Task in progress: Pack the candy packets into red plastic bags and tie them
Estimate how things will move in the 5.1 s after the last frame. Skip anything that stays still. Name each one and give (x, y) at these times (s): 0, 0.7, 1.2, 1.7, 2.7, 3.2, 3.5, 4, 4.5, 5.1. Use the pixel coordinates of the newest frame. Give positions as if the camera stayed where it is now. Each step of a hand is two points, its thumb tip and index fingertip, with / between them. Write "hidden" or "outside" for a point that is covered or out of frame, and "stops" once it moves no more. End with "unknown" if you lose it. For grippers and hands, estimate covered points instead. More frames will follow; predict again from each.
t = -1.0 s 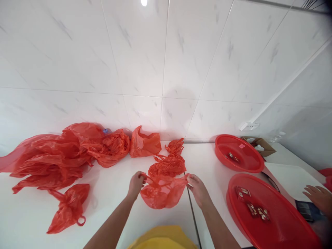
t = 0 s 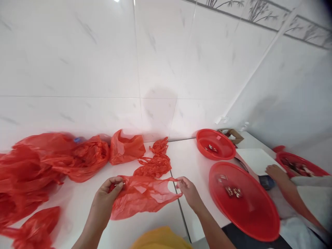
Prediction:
red plastic bag: (141, 196) (147, 192) (154, 196) (160, 201) (159, 195) (160, 196) (159, 195) (157, 195) (151, 200) (150, 196)
large red colander: (243, 199) (225, 198) (220, 199) stops
handful of red candy packets: (234, 192) (234, 192) hidden hidden (169, 176) (174, 175) (171, 174) (158, 181) (141, 192) (125, 196)
handful of red candy packets: (223, 178) (223, 178) (223, 178) (223, 178) (223, 178) (223, 178) (203, 182) (186, 185) (150, 197) (147, 195)
left hand: (124, 181)/(122, 182) (141, 186)/(139, 179) (144, 186)/(143, 176) (143, 186)/(142, 178) (145, 185)/(144, 178) (145, 186)/(143, 179) (144, 186)/(143, 180) (142, 186)/(141, 178) (138, 190)/(139, 183) (132, 186)/(133, 180)
right hand: (180, 181)/(179, 181) (198, 199)/(196, 193) unknown

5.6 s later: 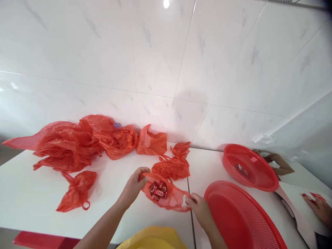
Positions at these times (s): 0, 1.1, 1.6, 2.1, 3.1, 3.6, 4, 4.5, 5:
red plastic bag: (164, 193) (159, 177) (163, 171) (161, 177) (161, 174) (160, 179) (160, 180) (115, 184) (88, 186)
left hand: (149, 177)/(150, 172) (158, 179)/(163, 178) unknown
right hand: (187, 198)/(191, 206) (154, 178)/(155, 182) (163, 160)/(158, 161) (162, 170)/(158, 166) (176, 168)/(177, 165) (177, 177)/(178, 174) unknown

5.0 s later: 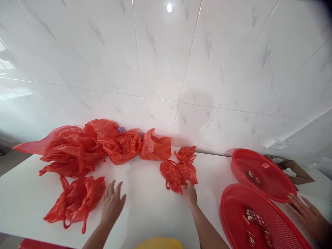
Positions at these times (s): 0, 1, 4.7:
red plastic bag: (182, 178) (171, 191) (170, 191)
handful of red candy packets: (257, 225) (257, 225) (196, 206)
left hand: (122, 193)/(122, 183) (150, 193)/(153, 195) (160, 183)/(163, 172)
right hand: (184, 185)/(184, 181) (187, 189)/(188, 188) (195, 197)/(193, 193)

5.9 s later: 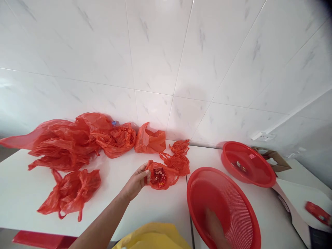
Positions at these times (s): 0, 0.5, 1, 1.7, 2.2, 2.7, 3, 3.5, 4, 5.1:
red plastic bag: (161, 176) (160, 176) (159, 177) (159, 179) (160, 180) (159, 196) (157, 194) (158, 193) (159, 192) (138, 190)
handful of red candy packets: (159, 177) (158, 178) (156, 178) (157, 183) (156, 185) hidden hidden hidden hidden hidden
left hand: (149, 170)/(152, 162) (147, 170)/(151, 162) (143, 170)/(147, 162) (143, 169)/(145, 162) (151, 170)/(152, 172) (156, 184)/(160, 178) (150, 178)/(152, 178) (152, 180)/(151, 181) (137, 202)/(139, 200) (127, 193)/(131, 189)

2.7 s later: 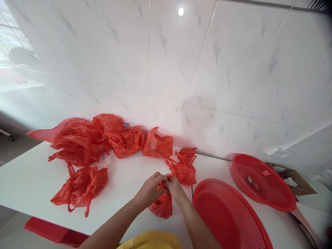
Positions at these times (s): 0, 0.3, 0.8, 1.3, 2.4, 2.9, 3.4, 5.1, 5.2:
red plastic bag: (162, 203) (161, 201) (162, 200) (162, 199) (141, 193) (109, 188) stops
red plastic bag: (184, 172) (184, 172) (184, 172) (184, 172) (184, 172) (184, 172) (184, 172) hidden (163, 207)
left hand: (162, 190)/(167, 184) (156, 183)/(158, 183) (158, 185)/(157, 186) (141, 205)/(144, 204) (132, 195)/(136, 192) (117, 197)/(123, 181) (135, 219)/(139, 193) (156, 200)/(153, 195) (158, 205)/(156, 200)
right hand: (165, 184)/(164, 185) (171, 179)/(163, 187) (168, 187)/(164, 187) (178, 183)/(175, 182) (171, 203)/(170, 201) (166, 209)/(165, 207) (181, 214)/(180, 211) unknown

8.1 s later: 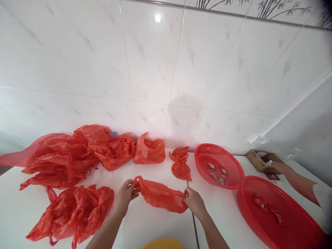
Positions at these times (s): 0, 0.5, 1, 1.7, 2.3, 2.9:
red plastic bag: (161, 195) (159, 190) (159, 191) (159, 193) (151, 186) (153, 187)
left hand: (137, 183)/(135, 184) (133, 187)/(131, 185) (147, 182)/(143, 179) (138, 187)/(140, 185) (134, 186)/(135, 183) (136, 187)/(138, 182)
right hand: (186, 200)/(185, 198) (183, 195)/(182, 195) (174, 201)/(171, 201) (195, 184)/(192, 187) (211, 179)/(209, 180) (200, 190)/(199, 191)

